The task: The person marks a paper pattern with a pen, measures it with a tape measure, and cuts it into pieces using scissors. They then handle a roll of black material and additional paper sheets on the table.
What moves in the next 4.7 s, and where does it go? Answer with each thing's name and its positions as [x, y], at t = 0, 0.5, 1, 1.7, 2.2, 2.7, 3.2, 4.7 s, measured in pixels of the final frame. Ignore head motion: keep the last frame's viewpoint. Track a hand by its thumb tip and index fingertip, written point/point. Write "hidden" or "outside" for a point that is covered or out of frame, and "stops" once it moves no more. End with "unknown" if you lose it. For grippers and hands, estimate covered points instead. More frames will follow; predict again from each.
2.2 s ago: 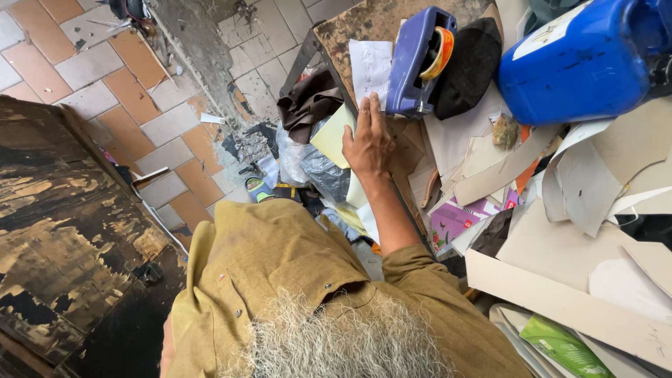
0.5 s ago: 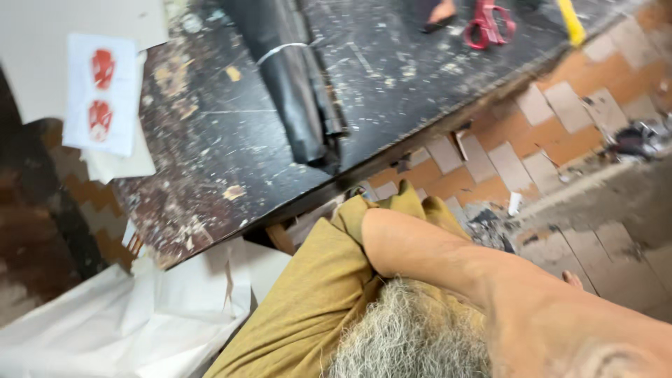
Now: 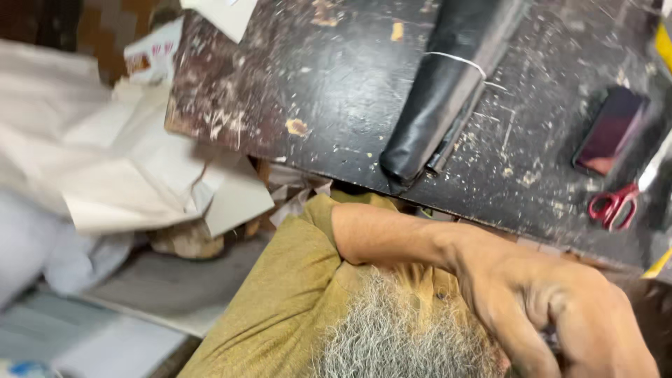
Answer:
large creased white paper sheets: [100, 152] [100, 152] [100, 152] [96, 211] [118, 181] [105, 194] [102, 207] [186, 227]
left hand: outside/[527, 374] [345, 211]/[344, 208] [210, 216]/[196, 229] [87, 250]/[93, 251] [127, 233]/[106, 256] [100, 230]/[81, 242] [109, 229]/[97, 235] [174, 287]/[162, 300]
right hand: [491, 287]/[503, 276] [509, 169]/[511, 156] [393, 150]/[395, 148] [353, 137]/[353, 113] [349, 138]/[346, 114] [350, 134]/[348, 113] [205, 206]/[180, 140] [233, 199]/[225, 193]

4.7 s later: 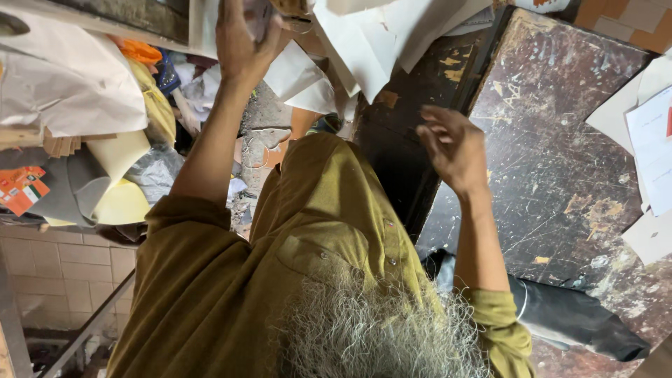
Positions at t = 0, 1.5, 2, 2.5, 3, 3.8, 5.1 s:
large creased white paper sheets: [383, 37] [383, 37] [383, 37] [383, 37] [383, 37] outside [557, 82]
left hand: [282, 10]/outside [243, 285]/[239, 279] [202, 263]/[200, 257] [180, 266]/[180, 260] [213, 240]/[209, 231] outside [404, 78]/[404, 78]
right hand: [422, 128]/[425, 110] [446, 232]/[459, 227] unknown

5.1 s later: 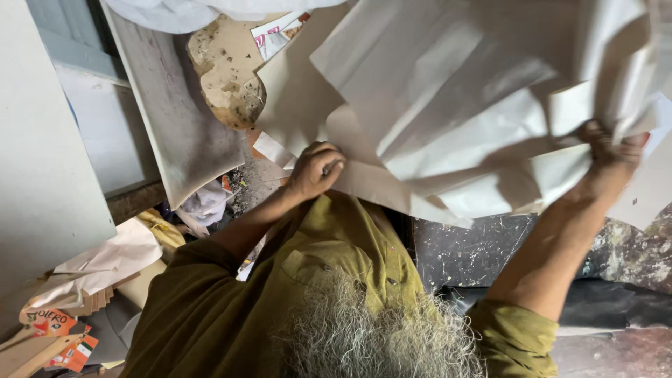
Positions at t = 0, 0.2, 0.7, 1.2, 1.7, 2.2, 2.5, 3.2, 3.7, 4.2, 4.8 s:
large creased white paper sheets: [483, 105] [530, 125] [629, 167] [579, 184] [560, 203] [566, 188] [494, 176] [500, 145] [505, 141] [442, 42] [291, 25]
left hand: [346, 163]/[347, 160] [326, 171]/[331, 167] [345, 139]/[349, 133] [430, 109]/[430, 100] [438, 141]/[440, 109] [461, 243]/[481, 226] [427, 226]/[436, 223] [474, 209]/[486, 207] [455, 240]/[489, 231] [328, 68]/[333, 50] [249, 185]/[242, 178]

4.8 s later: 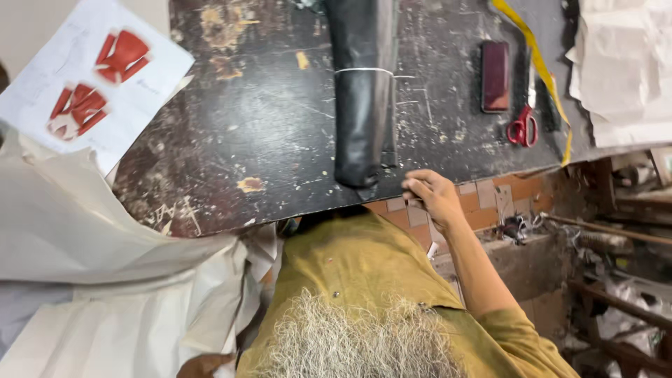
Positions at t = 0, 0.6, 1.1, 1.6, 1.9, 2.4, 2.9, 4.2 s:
large creased white paper sheets: [116, 289] [227, 280] stops
printed sheet with red jacket pictures: [97, 86] [90, 79] [115, 75] hidden hidden hidden hidden hidden
white paper pattern with armhole curve: [635, 79] [635, 79] [635, 79] [635, 79] [635, 79] [635, 79] outside outside
bunch of smaller white paper pattern pieces: [614, 58] [614, 58] [614, 58] [614, 58] [614, 58] [614, 58] [613, 20] [598, 35]
scissors with dark red handles: hidden hidden hidden hidden hidden hidden [612, 56] [578, 92]
left hand: [241, 364]/[238, 367] [175, 135]/[102, 66] [161, 132]/[89, 65] [386, 118]/[372, 93] [528, 119]/[533, 93] [610, 121]/[630, 94] [603, 120]/[619, 94] [590, 113]/[596, 112]
right hand: [412, 181]/[408, 177] [429, 200]/[427, 196] [454, 221]/[451, 217] [574, 182]/[572, 179] [657, 142]/[660, 140] [657, 94]/outside outside outside

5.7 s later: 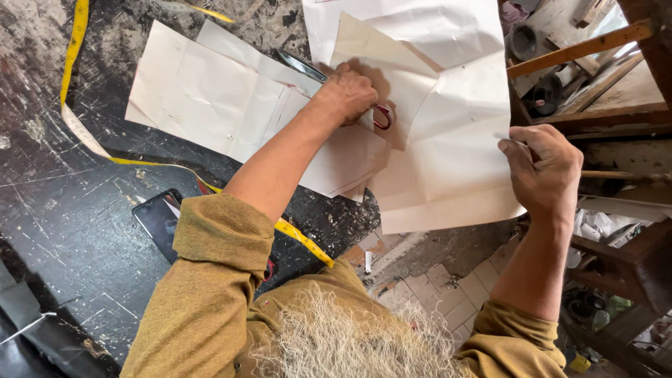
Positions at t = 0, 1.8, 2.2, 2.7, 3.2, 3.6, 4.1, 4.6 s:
tied roll of black material: [32, 336] outside outside outside outside stops
white paper pattern with armhole curve: [441, 116] [382, 98] [128, 171] outside [50, 322] [37, 294] [47, 284] [47, 284]
yellow tape measure: [136, 162] [136, 162] [136, 162] [136, 162] [136, 162] [136, 162] [169, 163] [84, 198]
left hand: [352, 105]/[356, 105] [23, 283]/outside outside outside outside [119, 335]/[89, 303] [128, 314]/[92, 291] [122, 321]/[71, 308]
right hand: [508, 139]/[513, 134] [448, 96]/[445, 75] [257, 227]/[242, 203] [34, 325]/[12, 305] unknown

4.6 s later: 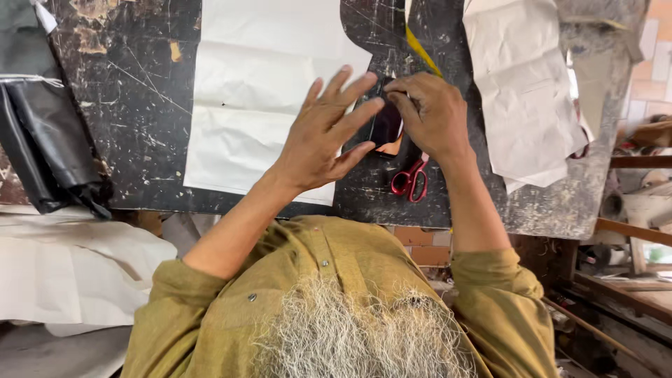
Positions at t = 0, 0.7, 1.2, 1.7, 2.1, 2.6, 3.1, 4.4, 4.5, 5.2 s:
bunch of smaller white paper pattern pieces: [520, 89] [520, 89] [520, 89] [520, 89] [520, 89] [520, 89] [520, 114] [551, 118] stops
yellow tape measure: [420, 50] [380, 35] [259, 96] [268, 116] [261, 125] [297, 118] [300, 115] [251, 128] [245, 131] [225, 139]
scissors with dark red handles: hidden [587, 108] [587, 108] [579, 108] [606, 95] [592, 134] [496, 155] [560, 131] stops
black smartphone: [386, 128] [386, 128] [386, 128] [386, 128] [386, 128] [386, 128] [386, 128] [398, 110] [397, 111] [416, 84]
left hand: [358, 145]/[366, 108] [333, 144]/[331, 114] [275, 100]/[287, 96] [164, 127]/[165, 110] [195, 133]/[196, 119] [246, 123]/[243, 116] [255, 120]/[249, 119] [203, 137]/[217, 131] [193, 140]/[209, 134] [180, 166]/[195, 165]
right hand: [408, 84]/[408, 74] [381, 53]/[382, 34] [465, 122]/[481, 105] [553, 103]/[567, 99] [592, 101]/[616, 77] [560, 125]/[556, 101] [452, 175]/[483, 139] [362, 169]/[371, 127] [357, 164]/[365, 125] [372, 64]/[382, 67]

